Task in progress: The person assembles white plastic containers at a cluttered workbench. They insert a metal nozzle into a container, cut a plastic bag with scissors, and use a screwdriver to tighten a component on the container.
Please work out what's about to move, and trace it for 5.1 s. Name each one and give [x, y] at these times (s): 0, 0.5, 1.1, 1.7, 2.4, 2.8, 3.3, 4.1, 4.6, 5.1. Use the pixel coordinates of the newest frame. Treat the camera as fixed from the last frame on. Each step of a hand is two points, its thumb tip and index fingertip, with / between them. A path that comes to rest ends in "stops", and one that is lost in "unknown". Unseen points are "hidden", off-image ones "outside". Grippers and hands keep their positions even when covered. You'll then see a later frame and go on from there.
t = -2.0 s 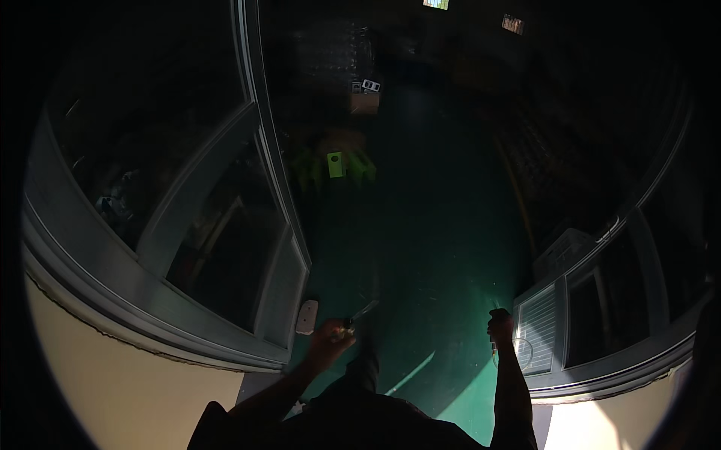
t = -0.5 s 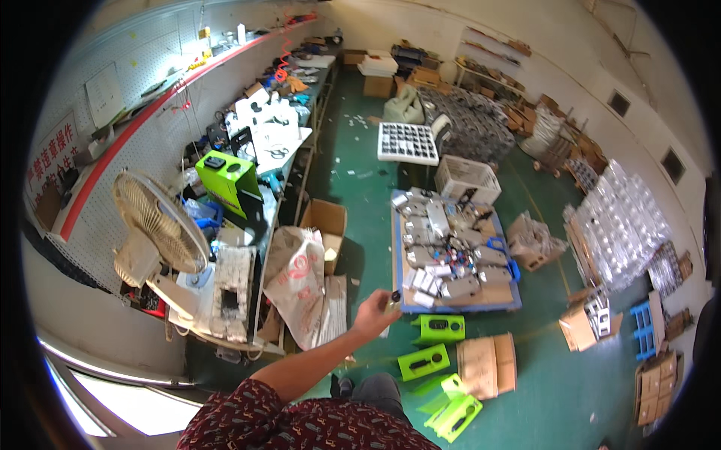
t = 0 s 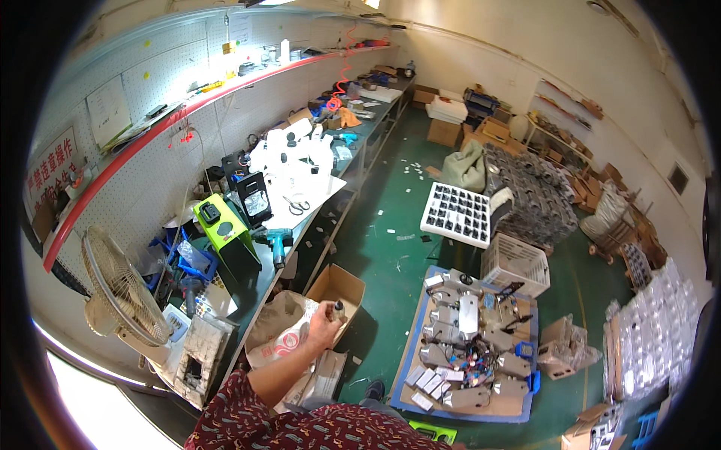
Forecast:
small bottle with black cap: [337, 312] [296, 231] [372, 167] [356, 143] [348, 140] [349, 139] [349, 138] [312, 175] [274, 223] [280, 208]
metal nozzle pump with clear hose: hidden hidden [407, 191] [380, 161] hidden hidden hidden [370, 165] [354, 170] [329, 186]
left hand: [345, 318]/[337, 307] [305, 235]/[294, 233] [374, 183]/[368, 173] [356, 159]/[349, 152] [344, 158]/[340, 148] [345, 157]/[342, 146] [345, 155]/[341, 145] [316, 187]/[305, 186] [278, 230]/[268, 230] [336, 185]/[322, 186]
right hand: [444, 434]/[443, 436] [474, 291]/[471, 292] [397, 175]/[391, 180] [364, 153]/[359, 158] [357, 153]/[352, 158] [359, 151]/[354, 156] [357, 149]/[353, 155] [356, 158]/[353, 163] [344, 162]/[341, 167] [321, 174]/[321, 180]

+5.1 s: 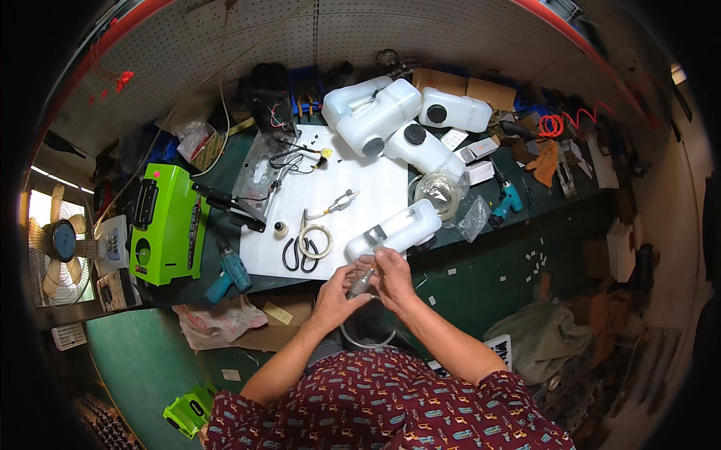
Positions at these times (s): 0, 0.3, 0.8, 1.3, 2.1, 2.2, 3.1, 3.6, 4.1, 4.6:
metal nozzle pump with clear hose: [360, 283] [348, 272] [342, 262] [332, 268] [359, 248] [360, 247] [363, 246] stops
left hand: [367, 297]/[356, 270] [350, 284]/[342, 262] [340, 277]/[336, 258] [332, 282]/[326, 264] [361, 259]/[355, 244] [360, 259]/[354, 243] [363, 259]/[358, 243] [357, 259]/[345, 256] [360, 258]/[347, 254] [326, 191]/[328, 192]
right hand: [378, 251]/[374, 250] [373, 247]/[368, 248] [373, 251]/[377, 247] [374, 252]/[387, 234] [374, 252]/[386, 238] [374, 251]/[386, 237] [373, 250]/[387, 240] [372, 250]/[385, 235] [371, 252]/[383, 237] [392, 247]/[396, 235]

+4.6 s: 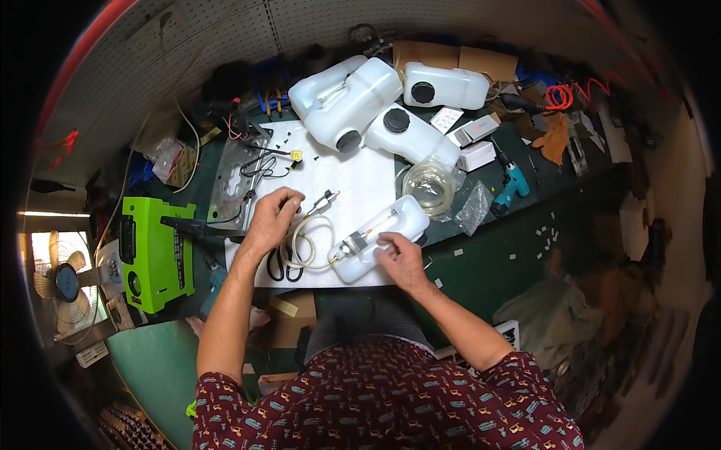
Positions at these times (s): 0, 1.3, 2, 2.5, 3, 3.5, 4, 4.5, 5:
black-handled scissors: [285, 258] [285, 258] [285, 258] [285, 258] [285, 258] [285, 258] [284, 256] [262, 291] [343, 230]
left hand: [297, 201]/[300, 200] [375, 221]/[369, 222] [379, 220]/[375, 220] [379, 219]/[376, 219] [377, 221]/[374, 221] [368, 220]/[369, 216] [287, 272]/[277, 266] [266, 306]/[255, 301] [331, 251]/[325, 230]
right hand: [378, 251]/[383, 237] [393, 203]/[392, 202] [395, 204]/[394, 202] [395, 203]/[394, 202] [398, 204]/[397, 198] [375, 224]/[371, 218] [373, 222]/[371, 217] [369, 221]/[366, 217] [367, 222]/[362, 221]

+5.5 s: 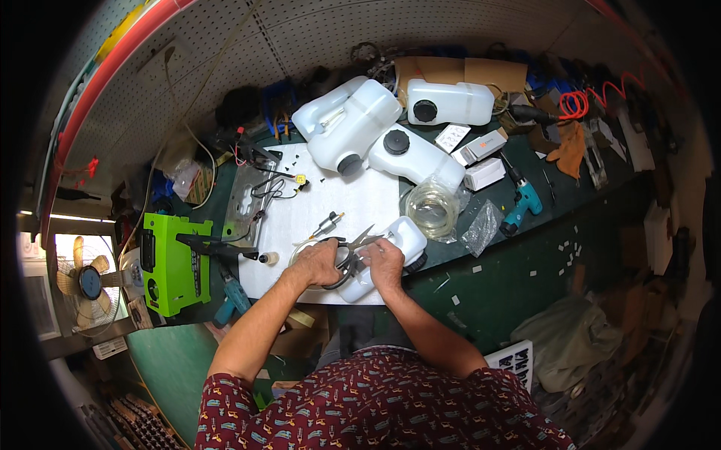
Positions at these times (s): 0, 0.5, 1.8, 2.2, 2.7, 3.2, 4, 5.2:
black-handled scissors: [348, 251] [350, 251] [360, 216] stops
left hand: [336, 270]/[331, 251] [331, 269]/[329, 255] [380, 247]/[377, 243] stops
right hand: [369, 245]/[364, 246] [371, 243]/[367, 243] [397, 242]/[398, 229] [395, 233]/[402, 212] [395, 233]/[400, 215] stops

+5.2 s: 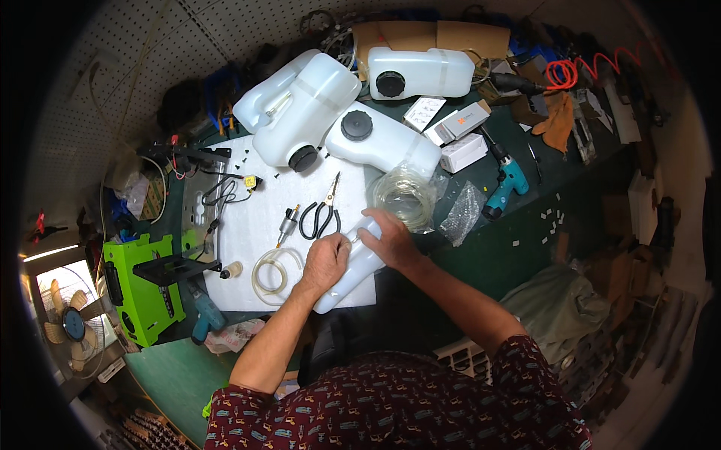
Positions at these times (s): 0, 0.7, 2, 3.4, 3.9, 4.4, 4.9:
left hand: [346, 245]/[345, 247] [351, 244]/[347, 247] [311, 294]/[326, 263] [306, 296]/[325, 264] [309, 292]/[327, 257] [345, 253]/[342, 254] [347, 249]/[344, 252]

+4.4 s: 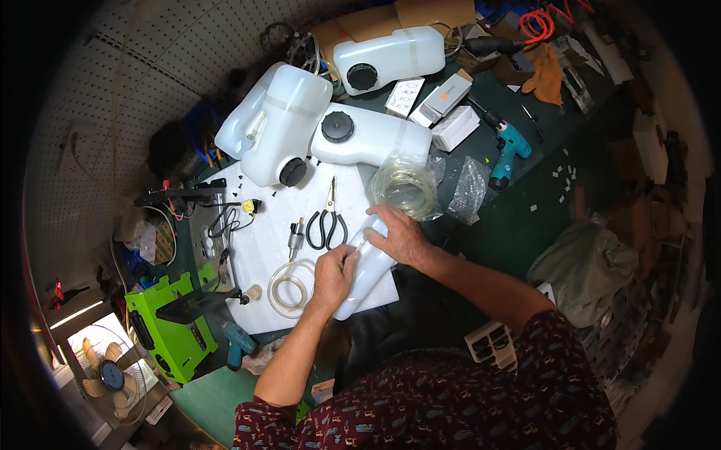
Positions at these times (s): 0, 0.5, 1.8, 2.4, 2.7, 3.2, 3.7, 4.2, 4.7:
metal nozzle pump with clear hose: hidden hidden hidden [330, 281] [330, 280] [327, 265] [515, 124] hidden hidden
white plastic tank with metal bracket: [366, 265] [367, 265] [368, 264] [360, 266] [364, 263] [366, 260] [538, 170] [597, 88] [580, 73]
left hand: [356, 256]/[354, 257] [357, 252]/[356, 255] [355, 253]/[351, 255] [298, 273]/[300, 276] [303, 312]/[304, 313] [297, 276]/[303, 263] [401, 229]/[393, 204] [476, 198]/[464, 186] [469, 250]/[458, 247]
right hand: [369, 231]/[372, 212] [369, 234]/[372, 214] [368, 234]/[371, 213] [383, 212]/[389, 190] [392, 265]/[401, 224] [387, 250]/[406, 209] [547, 187]/[541, 188] [589, 104]/[594, 117] [571, 91]/[573, 104]

